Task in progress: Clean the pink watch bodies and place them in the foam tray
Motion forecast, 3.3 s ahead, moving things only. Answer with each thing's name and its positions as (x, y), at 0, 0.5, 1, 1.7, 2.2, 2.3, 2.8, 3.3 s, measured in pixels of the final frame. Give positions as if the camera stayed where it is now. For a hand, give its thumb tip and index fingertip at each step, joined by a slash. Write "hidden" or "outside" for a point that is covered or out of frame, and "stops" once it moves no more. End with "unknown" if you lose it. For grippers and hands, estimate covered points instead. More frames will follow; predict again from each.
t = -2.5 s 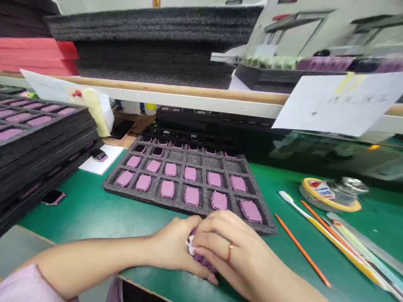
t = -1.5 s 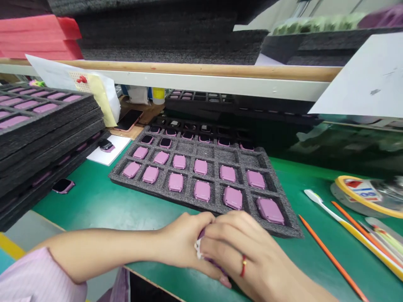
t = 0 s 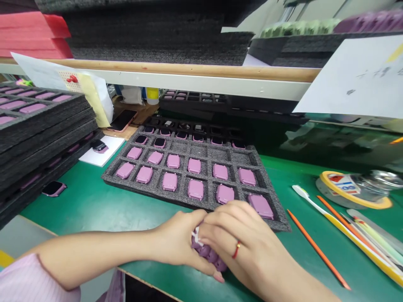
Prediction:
stack of pink watch bodies: (207, 249) (210, 245) (210, 248) (208, 249) (203, 232) (210, 244) (207, 246) (209, 241)
crumpled white cloth: hidden (259, 251) (259, 251) (202, 225) (195, 238) (215, 213) (199, 242) (237, 217)
long folded white wipe: (197, 237) (295, 220) (337, 241) stops
left hand: (224, 289)/(215, 235) (215, 287)/(209, 235) (222, 296)/(211, 237) (223, 285)/(208, 248) (218, 277)/(209, 234) (217, 281)/(209, 232) (219, 281)/(208, 237) (226, 280)/(212, 227)
right hand: (207, 235)/(198, 240) (291, 218)/(284, 215) (277, 250)/(270, 237) (206, 230)/(201, 236) (206, 233)/(200, 237) (214, 222)/(210, 226) (214, 233)/(213, 243) (241, 211)/(237, 218)

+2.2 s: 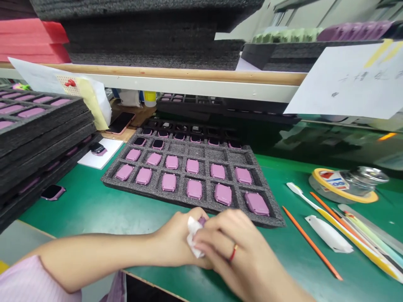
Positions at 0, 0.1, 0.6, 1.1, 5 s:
stack of pink watch bodies: (202, 231) (209, 242) (207, 244) (208, 239) (207, 239)
crumpled white cloth: (195, 237) (213, 211) (199, 240) (234, 214) (231, 235)
orange stick: (312, 242) (312, 242) (312, 242) hidden (240, 265)
right hand: (205, 231)/(199, 235) (213, 219)/(209, 224) (213, 230)/(212, 240) (238, 209)/(234, 215) (224, 263)/(212, 252)

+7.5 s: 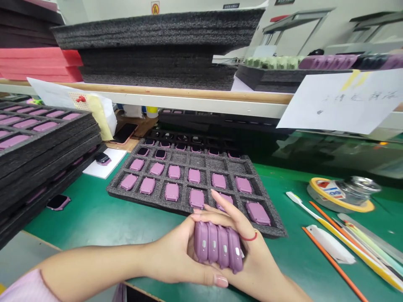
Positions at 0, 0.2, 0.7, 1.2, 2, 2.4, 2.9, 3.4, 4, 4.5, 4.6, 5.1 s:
stack of pink watch bodies: (218, 247) (219, 246) (221, 246) (221, 244) (219, 243) (214, 243) (209, 245) (210, 242) (211, 242) (202, 245) (205, 250) (213, 255)
long folded white wipe: (331, 245) (331, 245) (331, 245) (331, 245) (331, 245) (331, 245) (331, 245) (331, 245) (331, 245) (331, 245) (325, 246) (287, 251)
left hand: (232, 290)/(231, 230) (233, 293)/(231, 231) (228, 276)/(229, 228) (224, 279)/(228, 227) (220, 242)/(220, 224) (218, 242)/(215, 225) (227, 258)/(222, 229) (234, 283)/(220, 227) (234, 288)/(216, 226) (217, 274)/(211, 234) (215, 283)/(211, 232) (232, 297)/(219, 244)
right hand: (199, 256)/(211, 195) (200, 253)/(215, 193) (201, 255)/(219, 193) (202, 254)/(220, 193) (201, 248)/(216, 194) (200, 246)/(212, 197) (194, 249)/(211, 199) (194, 249)/(203, 204) (193, 252)/(202, 203) (224, 253)/(235, 198) (282, 224)/(272, 202) (278, 243)/(274, 237)

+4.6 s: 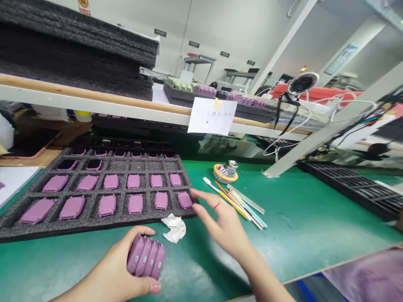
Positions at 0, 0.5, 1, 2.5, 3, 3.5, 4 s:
stack of pink watch bodies: (146, 257) (151, 259) (148, 255) (147, 253) (143, 251) (138, 246) (143, 250)
crumpled white cloth: (174, 227) (174, 227) (174, 227) (165, 234) (131, 264) (156, 238) (156, 238)
long folded white wipe: (218, 211) (197, 226) (146, 260) (222, 210) stops
left hand: (154, 286)/(152, 235) (165, 290)/(156, 244) (167, 288)/(153, 248) (162, 284)/(152, 242) (162, 281)/(151, 241) (157, 277)/(142, 227) (144, 260)/(153, 225)
right hand: (196, 206)/(191, 191) (193, 222)/(192, 219) (157, 253)/(153, 263) (178, 233)/(173, 238) (152, 246)/(149, 256) (162, 248)/(148, 213) (129, 266)/(136, 203)

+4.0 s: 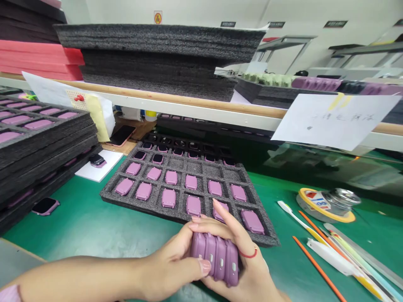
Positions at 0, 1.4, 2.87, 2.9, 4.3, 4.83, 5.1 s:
stack of pink watch bodies: (215, 257) (208, 272) (204, 254) (204, 253) (206, 254) (208, 256) (210, 254)
long folded white wipe: (332, 258) (332, 258) (332, 258) (332, 258) (224, 266) (204, 250) (224, 245)
left hand: (215, 267)/(222, 234) outside/(220, 249) (222, 283)/(222, 234) (224, 284)/(221, 232) (219, 272)/(219, 245) (223, 275)/(217, 248) (221, 279)/(216, 236)
right hand: (195, 263)/(214, 206) (255, 229)/(227, 195) (217, 241)/(191, 210) (216, 240)/(191, 209) (219, 259)/(210, 266) (208, 246)/(201, 251) (214, 242)/(208, 246)

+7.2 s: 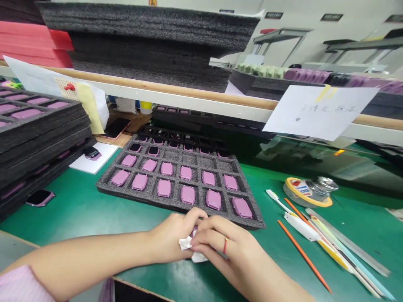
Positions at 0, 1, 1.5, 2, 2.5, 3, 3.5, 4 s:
stack of pink watch bodies: (196, 234) (201, 233) (198, 235) (198, 238) (200, 241) (200, 242) (201, 245) (200, 229)
crumpled white cloth: (191, 248) (228, 211) (223, 238) stops
left hand: (205, 252)/(207, 225) (221, 259)/(205, 219) (217, 259)/(201, 217) (212, 256)/(202, 215) (219, 284)/(214, 217) (214, 277)/(210, 201) (210, 267)/(211, 204) (213, 253)/(211, 205)
right hand: (201, 242)/(196, 250) (229, 201)/(230, 205) (216, 241)/(211, 219) (194, 241)/(187, 220) (190, 258)/(202, 201) (184, 248)/(188, 221) (188, 246)/(190, 223) (213, 229)/(214, 214)

